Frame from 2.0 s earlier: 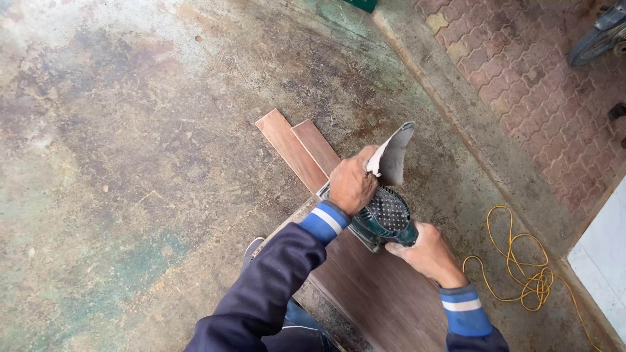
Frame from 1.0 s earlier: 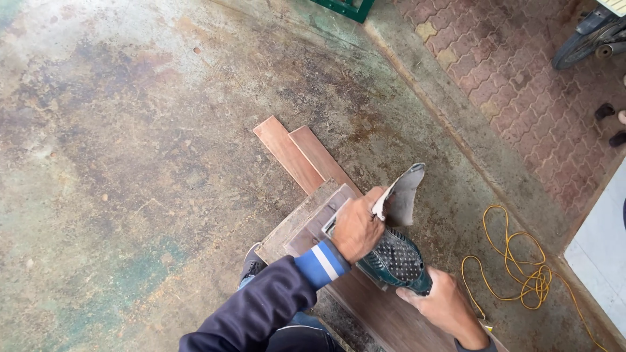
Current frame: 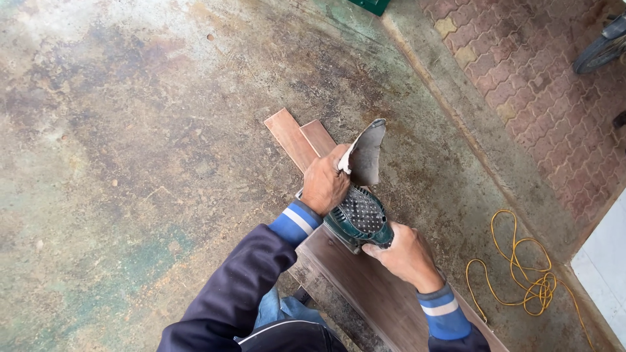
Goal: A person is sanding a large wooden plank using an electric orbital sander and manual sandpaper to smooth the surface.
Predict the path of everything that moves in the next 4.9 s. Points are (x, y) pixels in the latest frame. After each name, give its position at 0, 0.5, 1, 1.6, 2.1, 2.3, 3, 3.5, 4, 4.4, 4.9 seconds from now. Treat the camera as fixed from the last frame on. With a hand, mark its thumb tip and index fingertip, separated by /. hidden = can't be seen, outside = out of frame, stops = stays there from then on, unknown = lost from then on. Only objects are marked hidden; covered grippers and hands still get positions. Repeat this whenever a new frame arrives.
teal electric orbital sander: (353, 213) (311, 181) (449, 310) outside outside stops
folded sandpaper with blue edge: (363, 154) (312, 111) (466, 231) (368, 275) (417, 310) (389, 303) (306, 228) (301, 220) (332, 225) (345, 194) (333, 143)
folded grey-white sandpaper: hidden hidden hidden hidden hidden (403, 306) (373, 244) (416, 261) (426, 290) (430, 310) (321, 216)
left hand: (342, 167)/(355, 148) (302, 118)/(303, 115) (455, 238)/(447, 235) (365, 276)/(363, 263) (407, 311)/(410, 330) (385, 304)/(393, 315) (289, 233)/(314, 224) (293, 232)/(308, 224) (312, 235)/(342, 224) (326, 206)/(354, 187) (319, 150)/(343, 142)
right hand: (365, 249)/(378, 234) (326, 219)/(345, 208) outside/(476, 346) outside outside/(441, 316) (392, 323)/(416, 300) (360, 253)/(374, 236) (401, 260)/(420, 254) (404, 283)/(430, 281) (407, 300)/(430, 300) (308, 225)/(324, 207)

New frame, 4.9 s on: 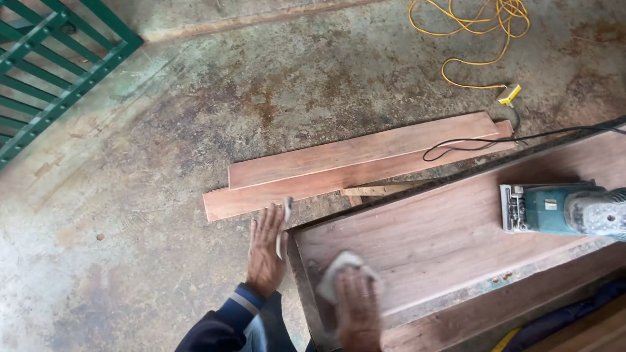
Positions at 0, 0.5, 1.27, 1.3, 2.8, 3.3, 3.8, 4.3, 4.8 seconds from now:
folded sandpaper with blue edge: (284, 225) (303, 202) (295, 199) (295, 198) (288, 191) (291, 191) (291, 188) stops
folded grey-white sandpaper: (349, 279) (310, 257) (310, 259) (314, 273) (298, 230) (317, 233) (403, 253) (336, 256) (332, 295)
left hand: (283, 243)/(288, 214) (289, 209)/(295, 205) (281, 191)/(296, 193) (280, 191)/(294, 192) (273, 184)/(293, 189) (276, 183)/(293, 188) (275, 180)/(293, 182) stops
right hand: (351, 297)/(343, 273) (312, 277)/(320, 251) (297, 282)/(298, 252) (299, 295)/(300, 266) (298, 243)/(299, 217) (303, 255)/(294, 233) (369, 267)/(374, 240) (314, 268)/(327, 242) (308, 308)/(317, 278)

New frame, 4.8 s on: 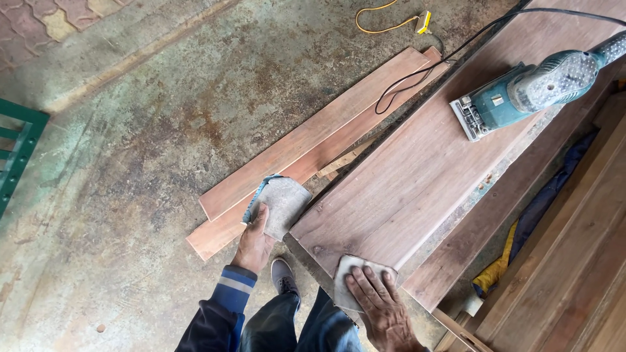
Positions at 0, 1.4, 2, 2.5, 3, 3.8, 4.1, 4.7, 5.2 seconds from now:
folded sandpaper with blue edge: (279, 205) (283, 200) (272, 223) (293, 224) (299, 221) (259, 244) (246, 256) (238, 243) (359, 177)
folded grey-white sandpaper: (363, 284) (337, 265) (416, 224) (393, 209) (376, 215) (362, 203) (359, 210) (411, 197) (414, 228)
left hand: (260, 206)/(277, 198) (268, 206)/(279, 198) (266, 229)/(265, 224) (289, 232)/(283, 223) (297, 231)/(292, 224) (266, 263)/(255, 245) (238, 269)/(245, 258) (242, 254)/(243, 243) (359, 198)/(370, 163)
right hand: (348, 306)/(343, 277) (336, 280)/(329, 258) (407, 237)/(412, 216) (383, 231)/(382, 210) (370, 235)/(367, 215) (358, 218)/(354, 209) (356, 226)/(343, 218) (389, 220)/(396, 192) (397, 242)/(412, 218)

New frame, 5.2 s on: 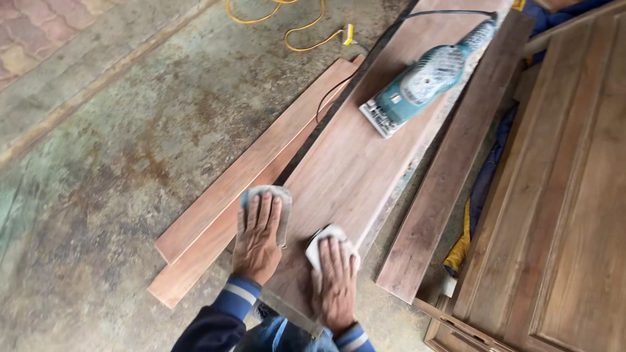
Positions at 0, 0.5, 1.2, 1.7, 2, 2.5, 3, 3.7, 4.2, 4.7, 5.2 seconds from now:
folded sandpaper with blue edge: (266, 212) (264, 219) (277, 268) (288, 295) (287, 292) (356, 248) outside outside outside outside outside
folded grey-white sandpaper: (332, 250) (333, 255) (333, 172) (315, 175) (326, 225) (317, 193) (368, 255) (388, 223) (369, 250) (318, 322) (366, 243)
left hand: (273, 232)/(272, 197) (276, 242)/(275, 204) (290, 277)/(276, 249) (307, 305)/(281, 281) (313, 289)/(280, 279) (374, 251)/(349, 250) outside outside outside outside outside
right hand: (317, 268)/(327, 240) (321, 270)/(329, 243) (326, 201)/(317, 176) (316, 203)/(301, 183) (333, 240)/(317, 219) (329, 216)/(304, 206) (384, 262)/(364, 279) (399, 229)/(388, 248) (389, 247)/(377, 273) (343, 317)/outside (387, 260)/(363, 265)

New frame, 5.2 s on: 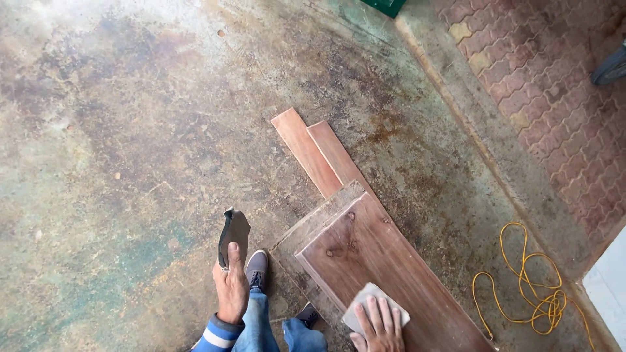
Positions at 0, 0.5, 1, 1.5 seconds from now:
folded sandpaper with blue edge: (234, 238) (238, 222) (286, 201) (303, 209)
folded grey-white sandpaper: (375, 310) (323, 240) (444, 286) (383, 235)
left hand: (233, 245)/(241, 230) (235, 231)/(243, 220) (288, 217)/(287, 190) (301, 219)/(306, 193)
right hand: (347, 329)/(354, 300) (309, 255)/(319, 225) (414, 281)/(436, 266) (358, 247)/(378, 226)

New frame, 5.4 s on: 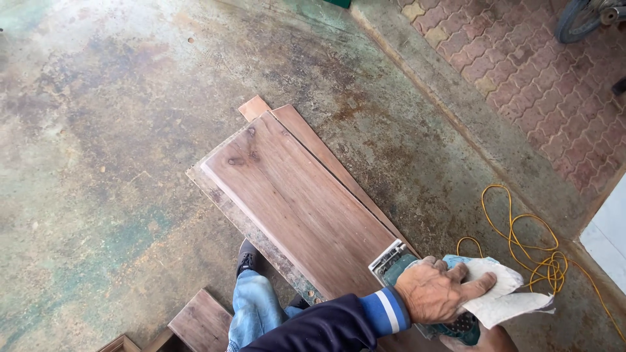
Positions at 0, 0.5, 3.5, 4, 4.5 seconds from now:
teal electric orbital sander: (430, 298) (383, 227) (393, 260) (338, 191) (253, 122)
folded sandpaper with blue edge: (481, 280) (419, 189) (430, 228) (364, 144) (252, 53)
folded grey-white sandpaper: (511, 308) (443, 199) (453, 246) (380, 147) (261, 56)
left hand: (468, 307)/(495, 276) (401, 219)/(418, 185) (418, 257)/(430, 225) (345, 172)/(353, 142) (240, 76)/(246, 69)
right hand: (442, 334)/(460, 287) (396, 260)/(408, 247) (417, 292)/(422, 255) (354, 222)/(363, 209) (267, 152)/(282, 142)

